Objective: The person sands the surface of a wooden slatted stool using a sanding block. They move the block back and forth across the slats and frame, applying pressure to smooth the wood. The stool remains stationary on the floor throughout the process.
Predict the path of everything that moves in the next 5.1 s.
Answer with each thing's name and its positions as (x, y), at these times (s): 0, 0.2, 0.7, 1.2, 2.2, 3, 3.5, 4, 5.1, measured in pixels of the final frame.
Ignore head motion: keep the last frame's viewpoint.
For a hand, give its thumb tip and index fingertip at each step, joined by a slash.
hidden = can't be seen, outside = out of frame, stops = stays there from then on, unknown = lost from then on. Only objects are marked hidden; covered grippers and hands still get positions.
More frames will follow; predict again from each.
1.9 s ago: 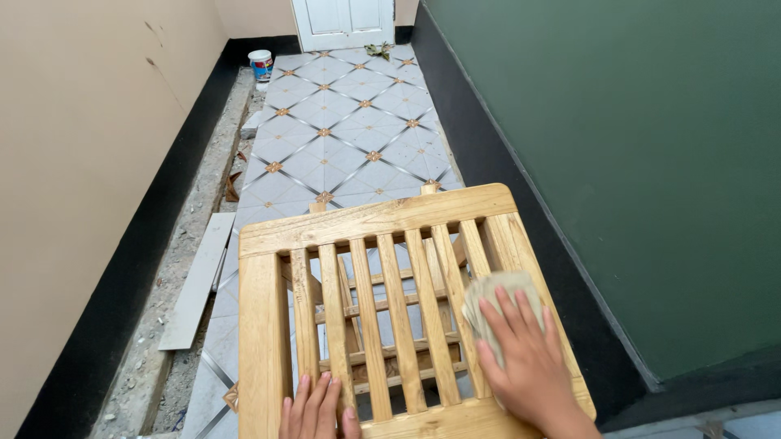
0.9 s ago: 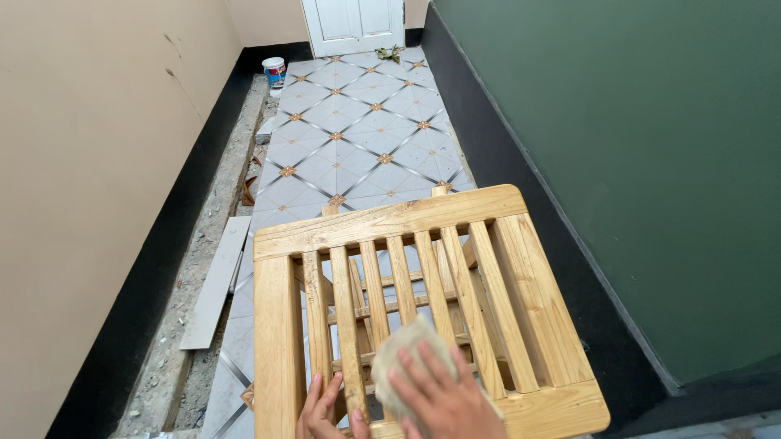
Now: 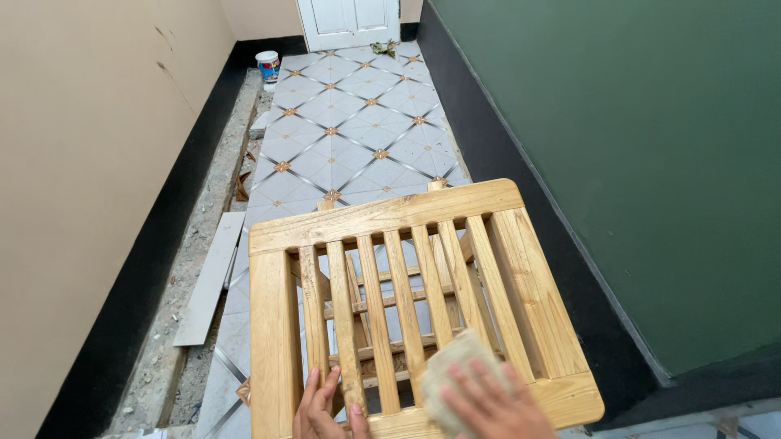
beige sanding pad: (467, 382) (553, 330) (483, 373) (465, 303) (491, 385) (514, 375) (440, 306) (516, 370) (537, 343)
left hand: (350, 402)/(324, 383) (356, 403)/(331, 382) (345, 405)/(321, 388) (348, 404)/(325, 386) (354, 403)/(345, 382) (373, 405)/(350, 370) (357, 401)/(344, 372) (362, 401)/(346, 373) (365, 400)/(349, 374)
right hand: (454, 434)/(446, 386) (529, 355)/(532, 308) (468, 420)/(464, 371) (441, 333)/(442, 285) (477, 433)/(474, 385) (497, 418)/(496, 370) (416, 337)/(419, 288) (502, 413)/(501, 365) (514, 371)/(518, 325)

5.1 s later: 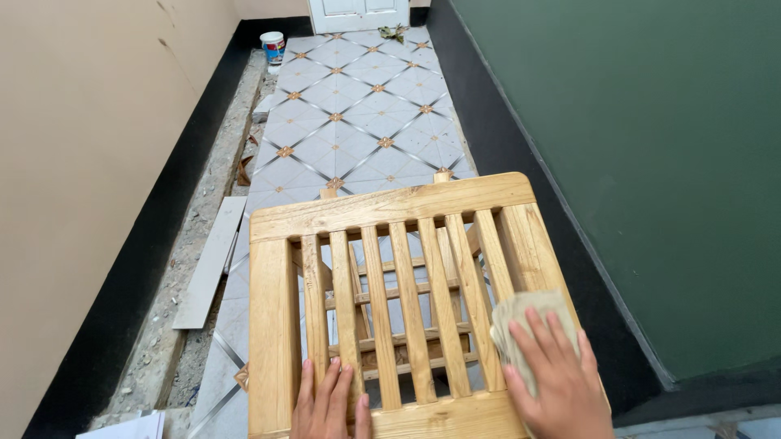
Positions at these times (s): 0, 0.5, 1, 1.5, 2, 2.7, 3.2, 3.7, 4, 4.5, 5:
beige sanding pad: (537, 341) (438, 379) (487, 330) (535, 352) (439, 379) (439, 362) (532, 316) (477, 376) (533, 308) (480, 374) (444, 322)
right hand: (512, 370)/(517, 322) (429, 424)/(419, 385) (464, 363)/(467, 313) (513, 384)/(514, 335) (430, 426)/(424, 382) (425, 415)/(420, 363) (506, 337)/(514, 293) (462, 433)/(459, 379) (505, 332)/(512, 287) (464, 429)/(464, 375) (427, 362)/(428, 312)

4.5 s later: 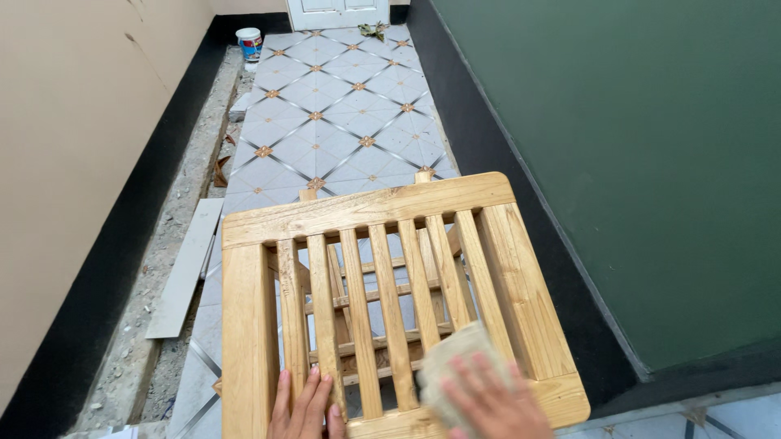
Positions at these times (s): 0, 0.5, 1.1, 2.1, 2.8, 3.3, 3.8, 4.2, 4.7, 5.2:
beige sanding pad: (466, 374) (430, 323) (527, 300) (480, 308) (534, 332) (417, 391) (469, 301) (460, 386) (414, 340) (528, 330)
right hand: (450, 431)/(450, 377) (413, 365)/(413, 313) (499, 320)/(510, 275) (452, 331)/(461, 283) (510, 358)/(518, 311) outside/(400, 397) (442, 328)/(450, 280) (441, 435)/(439, 386) (397, 388)/(395, 334) (504, 355)/(512, 306)

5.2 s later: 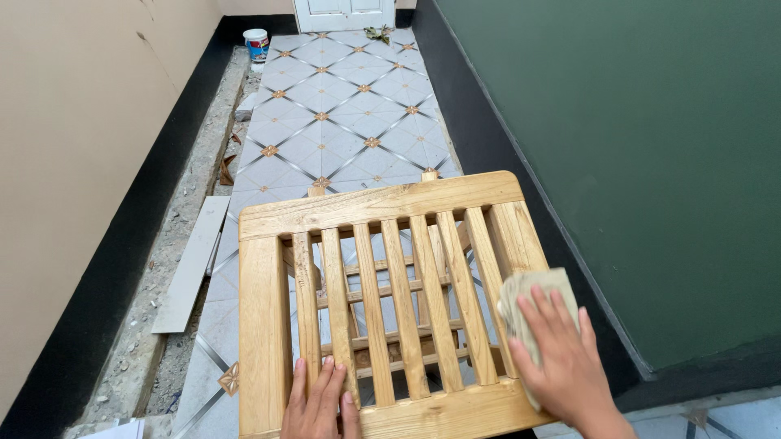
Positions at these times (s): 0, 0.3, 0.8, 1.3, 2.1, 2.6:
beige sanding pad: (541, 320) (440, 297) (520, 340) (395, 338) (418, 290) (516, 265)
right hand: (516, 344)/(525, 296) (419, 331)/(423, 278) (503, 379)/(504, 327) (384, 386)/(380, 333) (398, 332)/(400, 279) (491, 288)/(499, 244)

